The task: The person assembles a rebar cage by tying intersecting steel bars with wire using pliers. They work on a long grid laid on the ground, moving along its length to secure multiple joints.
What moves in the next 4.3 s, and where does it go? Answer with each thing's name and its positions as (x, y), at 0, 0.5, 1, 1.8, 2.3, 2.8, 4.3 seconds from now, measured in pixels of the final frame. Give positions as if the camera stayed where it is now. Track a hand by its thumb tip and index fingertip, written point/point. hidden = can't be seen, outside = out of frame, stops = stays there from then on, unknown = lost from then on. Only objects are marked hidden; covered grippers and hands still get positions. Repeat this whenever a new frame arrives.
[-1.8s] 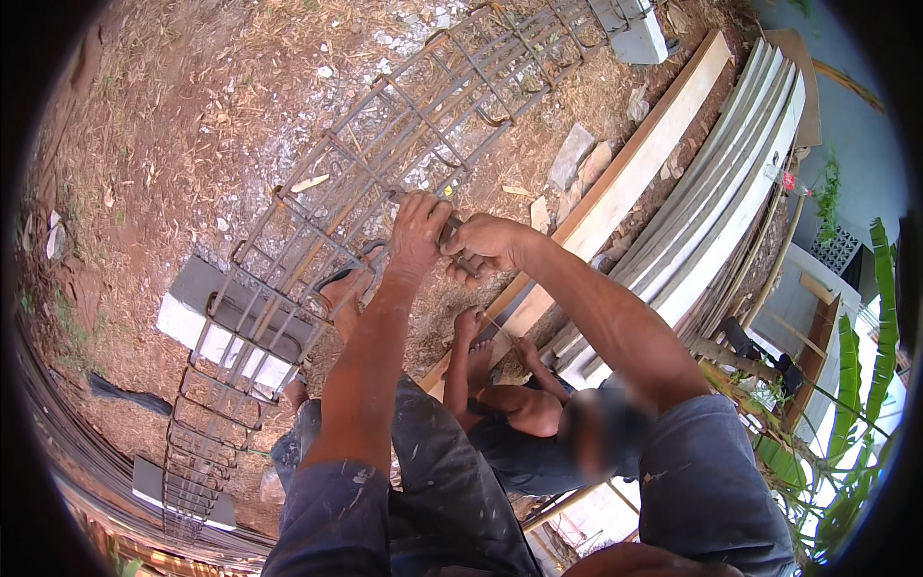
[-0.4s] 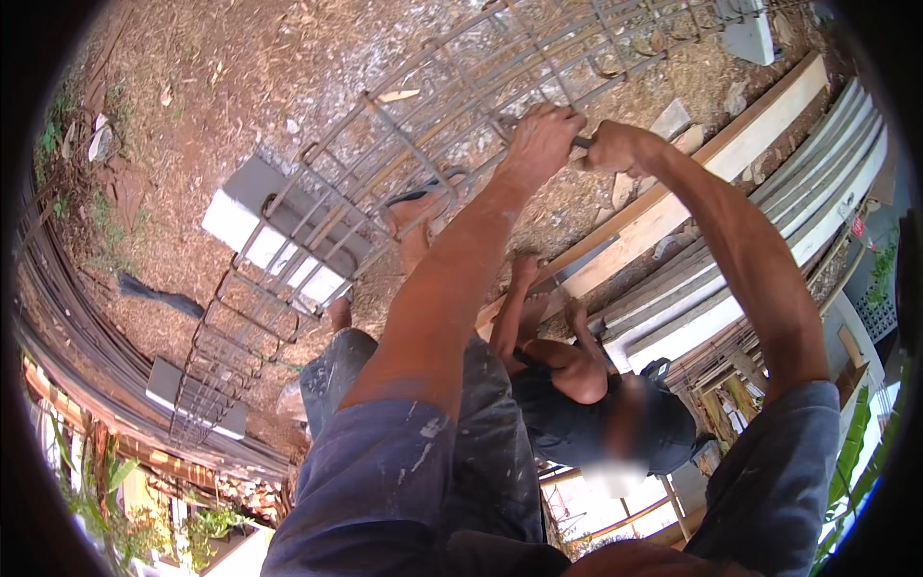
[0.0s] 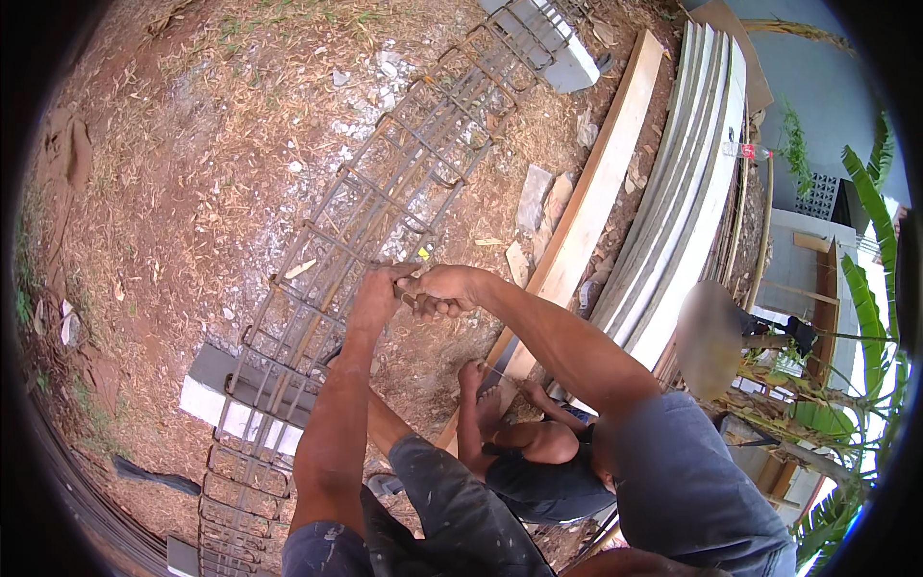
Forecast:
rusty steel pliers: (408, 287) (341, 430) (401, 518) (554, 395) (632, 256) (659, 133) (640, 116)
bundle of grey tie wire: hidden hidden hidden hidden (589, 74) (589, 74) (612, 68)
left hand: (401, 291)/(411, 266) (337, 436)/(334, 398) (286, 509)/(281, 488) (455, 397)/(449, 377) (540, 204)/(532, 196) (526, 96)/(514, 100) (616, 43)/(609, 40)
right hand: (392, 282)/(414, 317) (344, 435)/(338, 444) (378, 524)/(371, 520) (485, 451)/(466, 447) (582, 297)/(568, 286) (638, 146)/(627, 158) (625, 52)/(631, 57)

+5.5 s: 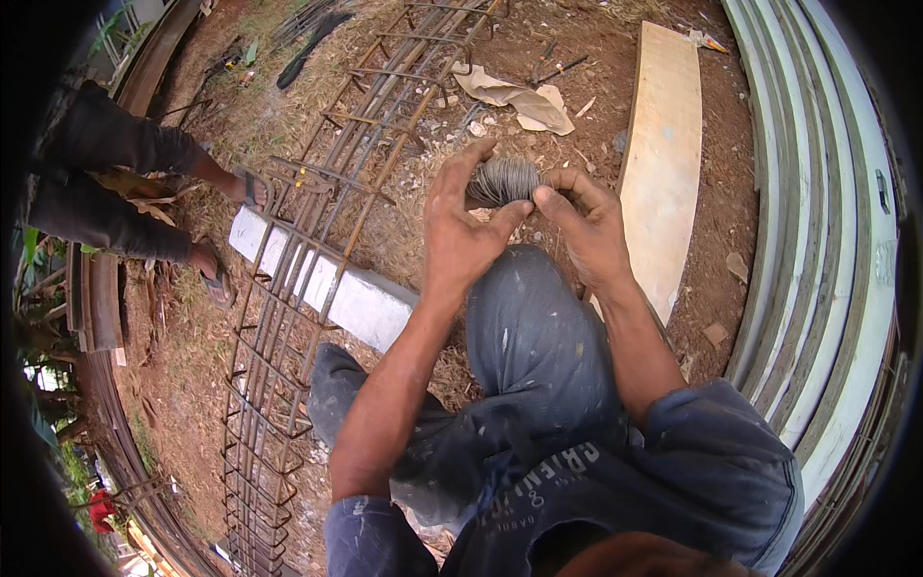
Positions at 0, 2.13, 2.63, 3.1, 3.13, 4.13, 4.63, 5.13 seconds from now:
bundle of grey tie wire: (505, 183) (499, 128) (562, 193) stops
thin strand of tie wire: hidden hidden hidden (516, 256) (507, 266) (356, 304) (240, 247) (231, 260)
left hand: (525, 208)/(487, 139) (501, 130)/(486, 101) (491, 148)/(442, 139) (369, 104)/(372, 110) (343, 99)/(346, 104) (124, 340)/(147, 317) (269, 254)/(280, 233) (249, 285)/(216, 269)

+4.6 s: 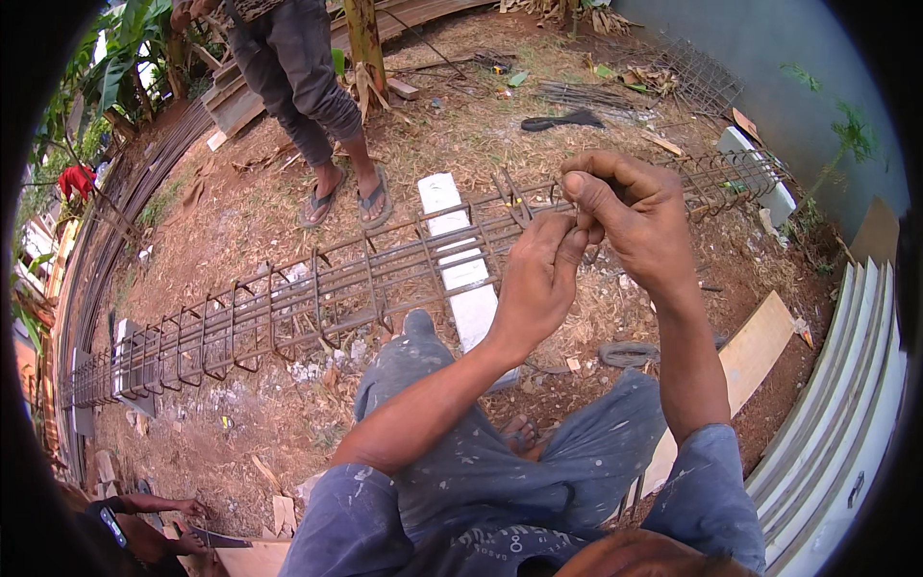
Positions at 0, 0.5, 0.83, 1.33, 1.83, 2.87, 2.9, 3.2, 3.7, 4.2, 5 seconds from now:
thin strand of tie wire: (580, 213) (565, 211) (550, 214) (533, 220) (531, 268) (483, 327) (480, 334) (456, 355) (483, 353) (485, 370) (484, 413)
left hand: (581, 232)/(578, 228) (560, 231)/(549, 204) (536, 209)/(548, 216) (534, 210)/(540, 207) (544, 233)/(545, 232) (277, 211)/(286, 213) (259, 228)/(265, 228) (273, 261)/(272, 251) (291, 253)/(297, 244) (273, 276)/(289, 264) (339, 321)/(341, 306)
right hand: (572, 180)/(566, 165) (573, 190)/(563, 184) (558, 204)/(549, 195) (543, 213)/(537, 204) (554, 227)/(546, 224) (537, 376)/(532, 367) (555, 387)/(551, 378) (617, 370)/(616, 360) (632, 368)/(641, 392) (645, 375)/(657, 396) (603, 442)/(617, 432)

